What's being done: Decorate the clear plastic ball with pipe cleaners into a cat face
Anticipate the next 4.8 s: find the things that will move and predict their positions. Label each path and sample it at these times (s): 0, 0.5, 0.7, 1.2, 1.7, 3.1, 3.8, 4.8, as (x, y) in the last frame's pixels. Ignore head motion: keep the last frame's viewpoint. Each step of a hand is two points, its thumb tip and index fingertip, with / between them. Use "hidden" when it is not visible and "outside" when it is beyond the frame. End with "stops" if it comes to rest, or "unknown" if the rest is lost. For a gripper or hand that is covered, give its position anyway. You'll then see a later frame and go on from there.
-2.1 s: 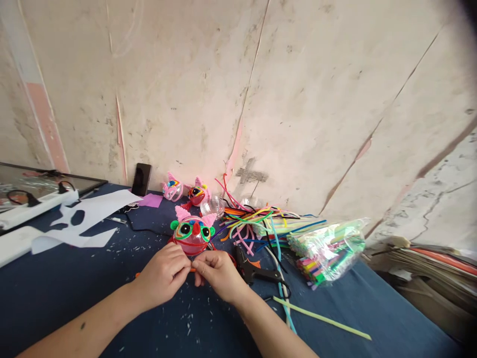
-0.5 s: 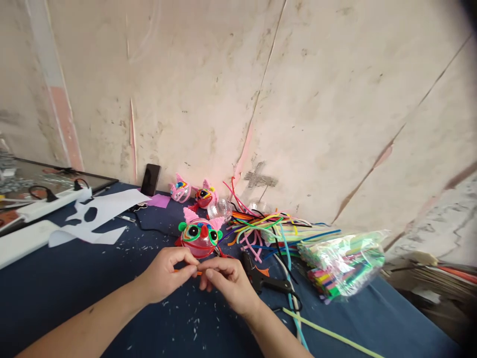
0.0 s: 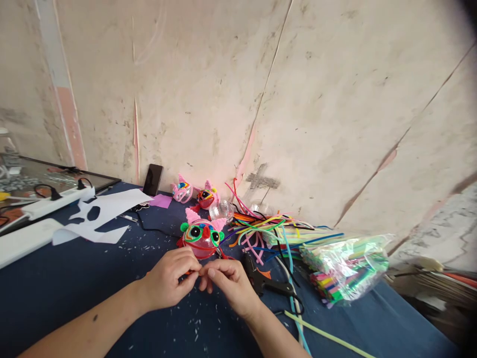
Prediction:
left hand: (197, 270)/(202, 279) (192, 261)/(192, 277) (189, 258)/(190, 274) (203, 268)/(199, 281) (203, 274)/(197, 289) (196, 269)/(196, 279) (193, 261)/(193, 273) (199, 270)/(198, 281)
right hand: (207, 270)/(196, 277) (202, 276)/(189, 268) (198, 283)/(188, 265) (209, 276)/(197, 278) (208, 273)/(196, 283) (207, 269)/(196, 274) (206, 273)/(195, 268) (204, 273)/(201, 275)

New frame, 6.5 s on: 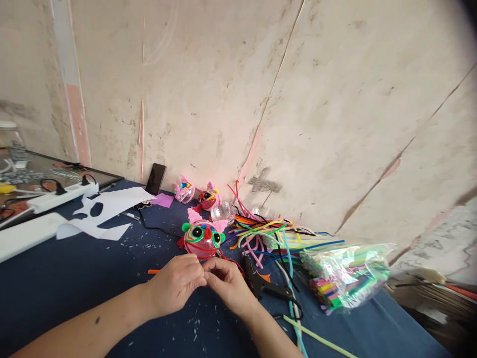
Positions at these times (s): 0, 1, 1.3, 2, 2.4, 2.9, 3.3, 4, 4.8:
left hand: (203, 276)/(195, 290) (205, 290)/(211, 295) (191, 257)/(194, 258) (180, 227)/(174, 241) (182, 229)/(176, 241) (182, 230)/(176, 241) (190, 236)/(186, 231) (190, 253)/(190, 219) (195, 248)/(192, 230)
right hand: (200, 274)/(200, 278) (211, 277)/(205, 284) (215, 275)/(210, 287) (238, 245)/(236, 242) (233, 243)/(233, 241) (227, 245)/(227, 243) (223, 245)/(222, 242) (217, 252)/(218, 236) (218, 251)/(219, 234)

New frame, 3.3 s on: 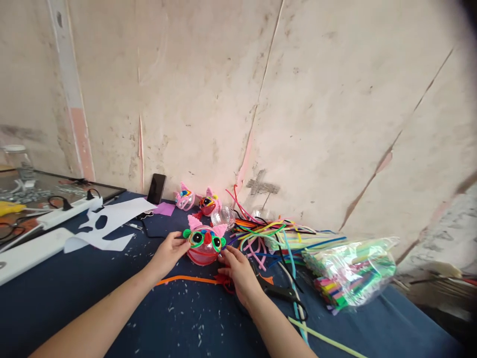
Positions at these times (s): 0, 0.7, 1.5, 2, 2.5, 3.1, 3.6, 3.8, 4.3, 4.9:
large pink cat-face ball with green eyes and red tassels: (204, 243) (203, 240) (201, 239) (200, 239) (190, 233) (196, 242) stops
left hand: (190, 242)/(187, 237) (191, 259)/(190, 225) (195, 253)/(192, 236) (194, 251)/(192, 233) (185, 237)/(189, 233) (198, 251)/(189, 240) (197, 249)/(188, 238) (196, 246)/(190, 239) (193, 242)/(195, 238) (197, 247)/(195, 242)
right hand: (223, 249)/(223, 246) (217, 256)/(217, 241) (217, 255)/(218, 238) (216, 256)/(216, 242) (221, 257)/(219, 259) (217, 257)/(210, 258) (213, 267)/(208, 277) (213, 261)/(208, 267) (211, 262)/(204, 253) (211, 258)/(207, 262)

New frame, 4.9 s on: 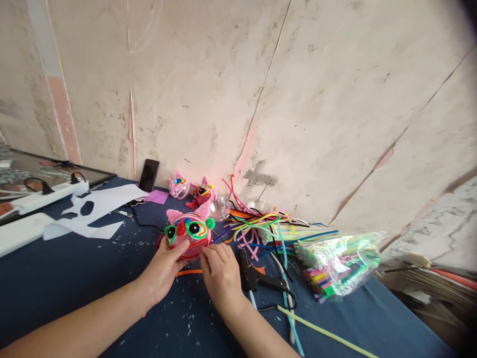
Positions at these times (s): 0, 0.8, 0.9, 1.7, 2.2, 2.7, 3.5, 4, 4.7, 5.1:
large pink cat-face ball with green eyes and red tassels: (189, 233) (184, 225) (185, 224) (190, 231) (179, 225) (179, 225) (209, 239) (232, 229) (241, 243) (232, 243)
left hand: (189, 238)/(187, 232) (175, 224)/(185, 222) (172, 224)/(184, 222) (174, 234)/(187, 227) (165, 222)/(188, 226) (166, 225)/(189, 232) (191, 253)/(194, 223) (187, 245)/(191, 232) (194, 265)/(200, 247) (196, 277)/(202, 257)
right hand: (204, 250)/(199, 254) (226, 249)/(221, 250) (228, 249)/(221, 251) (193, 264)/(192, 278) (201, 259)/(195, 266) (210, 254)/(204, 239) unknown

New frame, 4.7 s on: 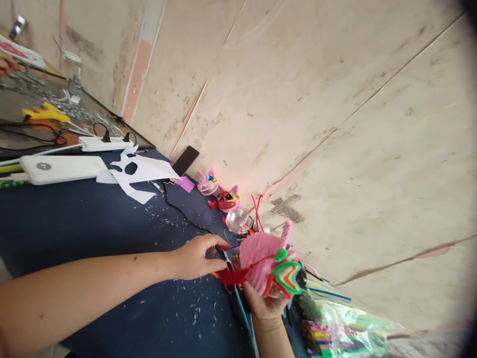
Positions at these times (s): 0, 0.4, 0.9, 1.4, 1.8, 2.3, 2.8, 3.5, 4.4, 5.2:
large pink cat-face ball with green eyes and red tassels: (268, 265) (260, 260) (251, 255) (241, 248) (233, 221) (233, 222) (241, 236) (229, 221) (235, 232) (247, 250)
left hand: (225, 265)/(232, 250) (230, 278)/(236, 261) (231, 267)/(241, 244) (225, 252)/(234, 238) (217, 225)/(224, 219) (218, 225)/(225, 222) (227, 245)/(225, 225) (218, 220)/(224, 222) (227, 243)/(219, 224) (223, 250)/(228, 229)

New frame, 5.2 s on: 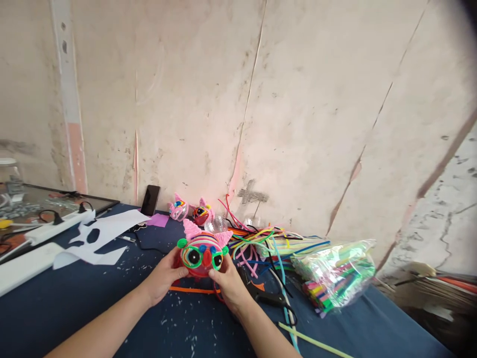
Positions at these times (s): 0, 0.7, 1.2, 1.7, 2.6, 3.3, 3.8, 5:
large pink cat-face ball with green eyes and red tassels: (203, 256) (193, 266) (208, 251) (183, 212) (185, 223) stops
left hand: (192, 268)/(193, 246) (183, 247)/(181, 250) (171, 236)/(171, 234) (164, 235)/(167, 238) (165, 237)/(169, 243) (192, 282)/(193, 292) (190, 275)/(183, 288) (186, 263)/(179, 280)
right hand: (210, 271)/(210, 247) (198, 277)/(202, 253) (216, 255)/(217, 247) (186, 215)/(193, 211) (186, 233)/(192, 231) (193, 287)/(192, 293) (191, 298)/(184, 284) (191, 330)/(179, 318)

